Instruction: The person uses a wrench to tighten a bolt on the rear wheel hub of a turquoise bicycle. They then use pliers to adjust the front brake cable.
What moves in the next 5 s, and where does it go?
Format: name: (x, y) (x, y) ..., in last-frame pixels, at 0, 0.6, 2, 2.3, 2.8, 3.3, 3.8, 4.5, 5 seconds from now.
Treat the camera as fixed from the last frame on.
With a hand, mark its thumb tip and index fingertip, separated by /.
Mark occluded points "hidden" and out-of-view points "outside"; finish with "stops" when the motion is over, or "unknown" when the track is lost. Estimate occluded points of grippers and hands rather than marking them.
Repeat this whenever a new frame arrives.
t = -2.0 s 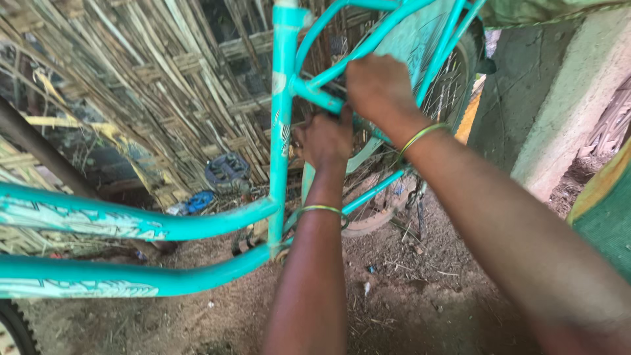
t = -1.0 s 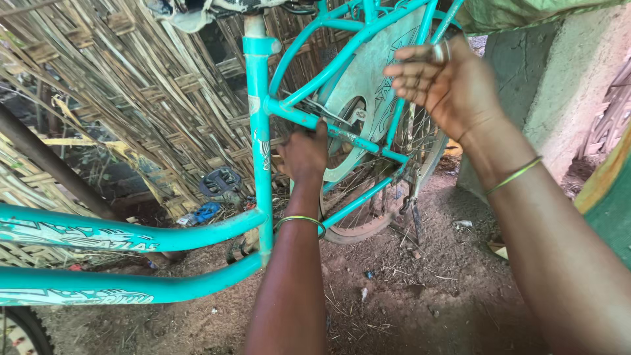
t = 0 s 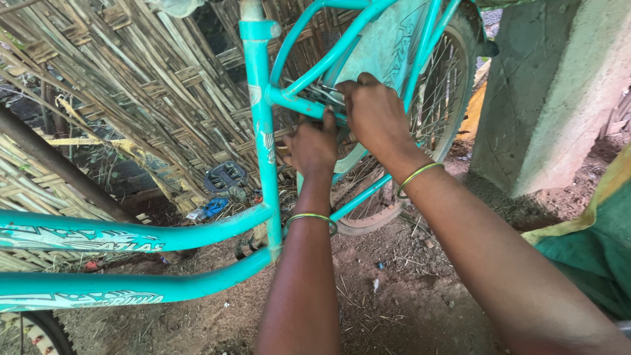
right hand: (350, 97)/(339, 88) (342, 106)/(348, 97) (356, 116)/(337, 85) (351, 97)/(336, 84) (355, 109)/(361, 100) (359, 95)/(364, 95) (355, 111)/(355, 104) (345, 98)/(351, 99) (355, 111)/(352, 100)

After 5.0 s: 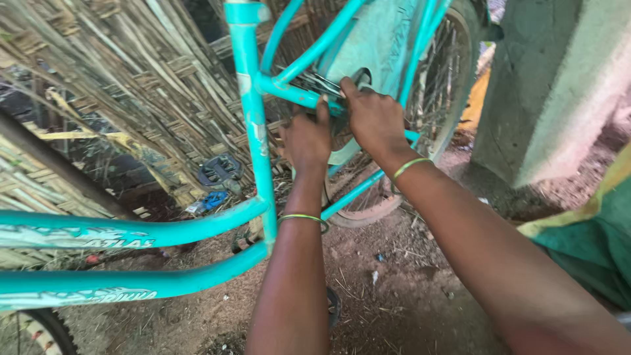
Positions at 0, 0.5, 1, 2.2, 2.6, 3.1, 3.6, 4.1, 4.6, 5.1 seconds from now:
silver open-ended wrench: (336, 88) (333, 75) (332, 88) (395, 96) (372, 107) (381, 105) outside (418, 65) (398, 93) (392, 99)
left hand: (325, 100)/(303, 102) (323, 98)/(303, 103) (321, 99)/(300, 103) (331, 164)/(291, 141) (326, 178)/(287, 130) stops
right hand: (352, 99)/(348, 88) (347, 87)/(348, 81) (348, 104)/(341, 91) (393, 105)/(397, 101) (375, 126)/(377, 121) (382, 106)/(376, 103) outside (423, 49)/(434, 37) (405, 98)/(400, 98) (392, 105)/(395, 102)

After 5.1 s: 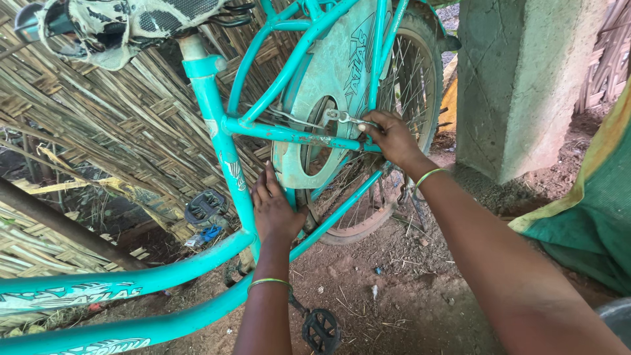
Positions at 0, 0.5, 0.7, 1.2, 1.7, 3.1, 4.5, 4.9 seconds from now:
silver open-ended wrench: (361, 122) (351, 120) (349, 121) (345, 123) (343, 121) (346, 123) (352, 112) (354, 116)
right hand: (361, 128)/(364, 124) (352, 127)/(352, 120) (353, 129)/(352, 121) (349, 131)/(350, 125) (349, 130)/(350, 126) (354, 129)/(358, 128) (351, 116)/(354, 113) (351, 120)/(351, 115)

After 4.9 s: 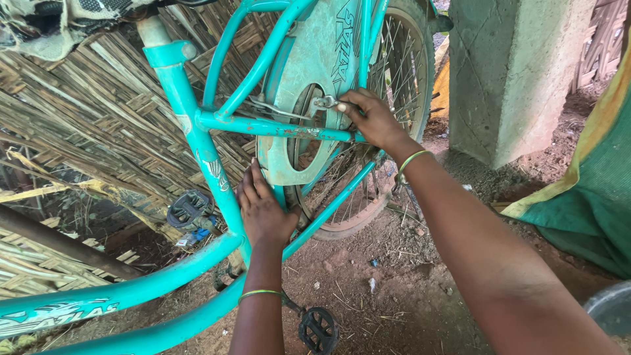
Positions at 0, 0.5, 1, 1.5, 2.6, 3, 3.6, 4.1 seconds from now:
silver open-ended wrench: (342, 105) (333, 111) (335, 110) (332, 112) (343, 50) (343, 111) (335, 112) (333, 113)
right hand: (339, 108)/(338, 104) (332, 114)/(333, 113) (334, 111)/(336, 110) (333, 113)/(339, 114) (342, 60)/(352, 52) (347, 116)/(348, 110) (340, 118)/(340, 113) (342, 118)/(342, 116)

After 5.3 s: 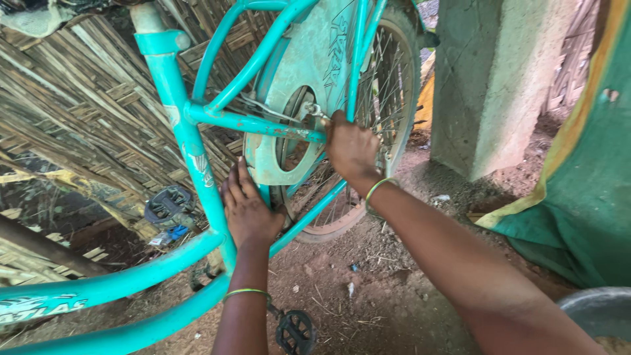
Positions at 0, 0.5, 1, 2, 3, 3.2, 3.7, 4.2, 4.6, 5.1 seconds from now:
silver open-ended wrench: (323, 117) (322, 110) (326, 54) (329, 107) (324, 116) (321, 130) (331, 120) (329, 114) (328, 111) (323, 118)
right hand: (327, 123)/(338, 129) (326, 119)/(333, 118) (320, 63)/(328, 72) (342, 107)/(329, 104) (328, 120)/(341, 125) (326, 134)/(332, 138) (333, 126)/(338, 131) (336, 120)/(335, 111) (333, 114)/(331, 105) (328, 122)/(332, 122)

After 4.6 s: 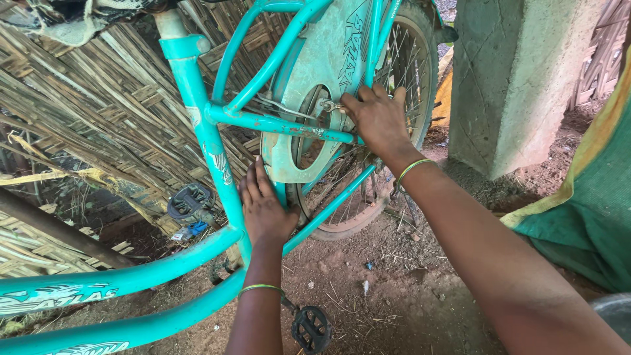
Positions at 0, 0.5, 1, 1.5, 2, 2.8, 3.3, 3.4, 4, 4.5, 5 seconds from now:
silver open-ended wrench: (342, 108) (337, 115) (334, 117) (336, 116) (331, 103) (364, 92) (354, 104) (350, 105) (341, 109) (338, 110) (334, 110)
right hand: (347, 111)/(345, 103) (342, 119)/(346, 119) (338, 122)/(344, 123) (338, 120)/(346, 129) (350, 106)/(341, 101) (361, 100)/(363, 92) (359, 107)/(350, 101) (356, 107)/(347, 103) (342, 111)/(339, 116) (331, 112)/(349, 117) (329, 111)/(344, 129)

